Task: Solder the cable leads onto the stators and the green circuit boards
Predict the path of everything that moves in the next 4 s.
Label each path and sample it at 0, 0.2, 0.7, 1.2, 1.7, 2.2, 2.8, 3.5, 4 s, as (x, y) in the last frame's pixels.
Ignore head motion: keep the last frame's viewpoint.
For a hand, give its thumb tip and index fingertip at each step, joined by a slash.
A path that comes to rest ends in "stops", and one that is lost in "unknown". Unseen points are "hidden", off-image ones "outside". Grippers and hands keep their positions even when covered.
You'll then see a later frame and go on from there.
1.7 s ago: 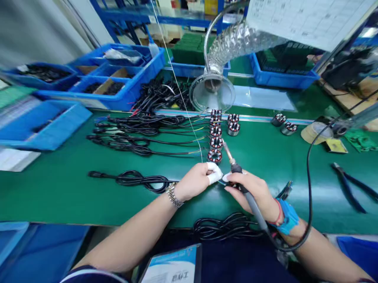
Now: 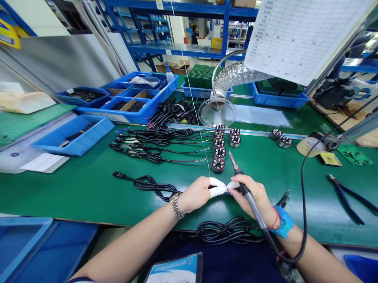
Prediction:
soldering iron: (248, 195) (251, 192) (243, 196) (249, 195) (285, 178) (280, 179) stops
left hand: (229, 192)/(231, 194) (225, 189)/(225, 193) (222, 189)/(222, 192) (223, 191)/(223, 194) stops
right hand: (231, 191)/(230, 182) (233, 189)/(234, 176) (232, 193)/(225, 185) (233, 196)/(232, 178) (266, 176)/(265, 181) (259, 179)/(259, 185) (256, 180)/(257, 186) (258, 180)/(260, 186) (259, 180)/(260, 184)

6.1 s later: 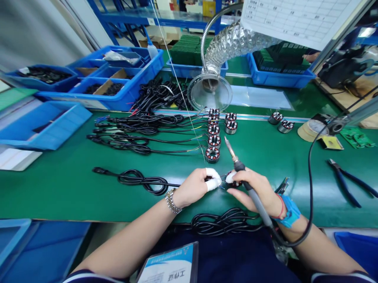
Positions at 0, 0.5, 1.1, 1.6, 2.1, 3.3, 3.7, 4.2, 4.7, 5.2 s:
soldering iron: (249, 189) (251, 185) (253, 182) (256, 180) (247, 196) (244, 192) (264, 188) (288, 196) (284, 193) (281, 193)
left hand: (221, 183)/(221, 186) (218, 181)/(222, 180) (225, 187)/(229, 186) (222, 188)/(228, 181) (223, 201)/(225, 203) (224, 184)/(223, 187) (222, 183)/(222, 185) stops
right hand: (233, 191)/(232, 182) (233, 184)/(234, 178) (232, 185)/(234, 171) (234, 183)/(239, 170) (238, 191)/(232, 187) (230, 184)/(226, 179) (245, 182)/(244, 177) (263, 191)/(258, 188) (259, 190)/(255, 187) (257, 191)/(252, 188)

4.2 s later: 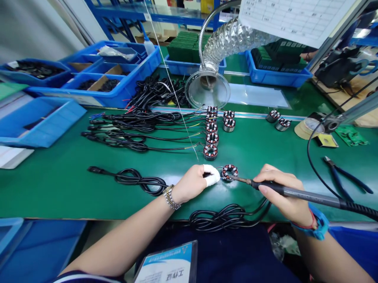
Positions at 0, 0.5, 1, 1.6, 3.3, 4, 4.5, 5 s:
soldering iron: (283, 190) (280, 188) (277, 187) (278, 188) (295, 184) (349, 150) (262, 185) (256, 180)
round copper-wound stator: (230, 173) (230, 173) (230, 173) (230, 173) (230, 173) (230, 173) (230, 173) (238, 184)
left hand: (218, 179)/(219, 181) (218, 179)/(219, 181) (218, 179)/(220, 181) (218, 179)/(220, 181) (219, 180)/(220, 182) (220, 180)/(220, 183) (214, 171)/(217, 171) (208, 174)/(210, 172)
right hand: (260, 186)/(254, 184) (256, 185)/(252, 183) (254, 186)/(249, 184) (256, 186)/(250, 184) (273, 182)/(269, 178) (333, 142)/(333, 134) (250, 177)/(248, 171) (238, 176)/(236, 169)

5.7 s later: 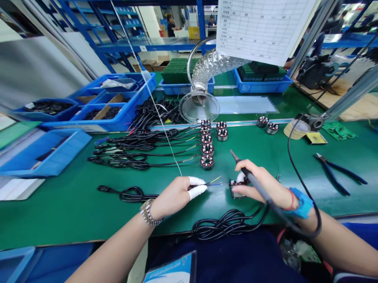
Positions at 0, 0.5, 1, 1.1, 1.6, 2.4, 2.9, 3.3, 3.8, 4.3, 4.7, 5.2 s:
soldering iron: (255, 182) (233, 183) (235, 186) (236, 185) (239, 180) (242, 179) (243, 177) (241, 181) (246, 191) (244, 188) stops
bundled black power cable: (141, 196) (143, 197) (144, 195) (144, 194) (144, 195) (144, 195) (145, 194) (146, 195) stops
round copper-wound stator: (238, 189) (233, 186) (229, 184) (229, 182) (231, 180) (232, 181) (233, 181) stops
left hand: (207, 189)/(205, 197) (212, 190)/(210, 198) (221, 185)/(218, 193) (223, 183)/(219, 191) (222, 184)/(223, 190) (222, 186)/(221, 191) (221, 186)/(224, 190) (220, 189)/(222, 185) (222, 189)/(226, 187) (224, 189)/(228, 188) stops
right hand: (235, 188)/(236, 175) (231, 183)/(224, 174) (231, 184)/(223, 177) (232, 185)/(224, 177) (227, 184)/(225, 172) (228, 182)/(227, 171) (230, 181)/(228, 170) (232, 182)/(228, 172) (239, 188)/(234, 184) (235, 190)/(233, 181) (236, 188)/(232, 181) (235, 189)/(231, 178)

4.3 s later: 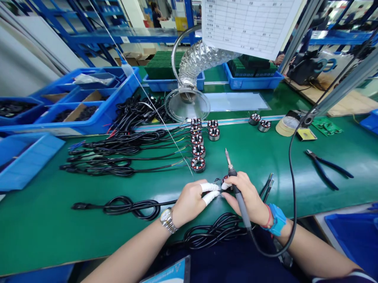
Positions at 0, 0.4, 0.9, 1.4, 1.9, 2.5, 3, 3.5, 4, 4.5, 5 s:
soldering iron: (237, 191) (237, 191) (237, 191) (237, 193) (248, 193) (225, 150) (260, 121) (257, 155) (240, 186) (235, 190) (234, 192)
bundled black power cable: (132, 207) (131, 207) (131, 207) (131, 208) (135, 206) (82, 154) (115, 148) hidden hidden hidden hidden
round copper-wound stator: (229, 184) (229, 184) (228, 185) (228, 185) (228, 183) (218, 150) (215, 143) stops
round copper-wound stator: (265, 126) (265, 126) (265, 126) (265, 126) (265, 126) (265, 126) (266, 125) (245, 154) (227, 187) stops
left hand: (217, 192)/(220, 191) (217, 192)/(222, 190) (217, 192)/(223, 191) (218, 190)/(223, 192) (159, 209)/(165, 186) (100, 159)/(94, 147) (114, 149)/(104, 134) (169, 197)/(185, 187) (218, 192)/(219, 190) (215, 184)/(212, 186) (216, 187)/(214, 189)
right hand: (228, 194)/(225, 185) (229, 191)/(224, 185) (228, 192)/(223, 182) (228, 190)/(224, 183) (237, 193)/(231, 183) (224, 156)/(216, 148) (251, 130)/(251, 118) (251, 159)/(247, 148) (235, 197)/(228, 179) (227, 196)/(223, 181) (226, 197)/(222, 180)

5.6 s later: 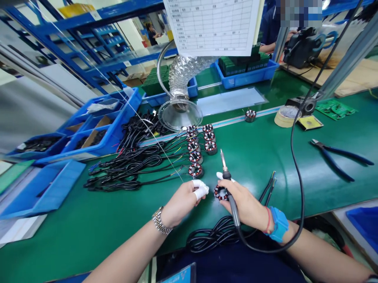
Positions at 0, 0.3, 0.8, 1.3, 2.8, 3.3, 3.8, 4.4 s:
soldering iron: (231, 195) (231, 195) (233, 195) (232, 195) (231, 196) (231, 195) (243, 176) (246, 172)
bundled black power cable: (214, 235) (214, 235) (214, 235) (214, 235) (214, 235) (214, 235) (215, 233) (211, 215)
round copper-wound stator: (221, 192) (222, 192) (221, 192) (220, 192) (220, 192) (220, 193) (232, 176) (233, 175)
left hand: (209, 189)/(206, 197) (208, 191)/(206, 197) (212, 190)/(215, 186) (211, 191)/(213, 191) (206, 193)/(206, 200) (214, 205)/(212, 208) (208, 248)/(211, 230) (206, 223)/(204, 216)
right hand: (225, 201)/(218, 187) (225, 201)/(218, 187) (225, 202)/(219, 186) (224, 203)/(218, 185) (221, 204)/(217, 185) (220, 204)/(217, 185) (234, 184)/(230, 168) (236, 181)/(235, 165)

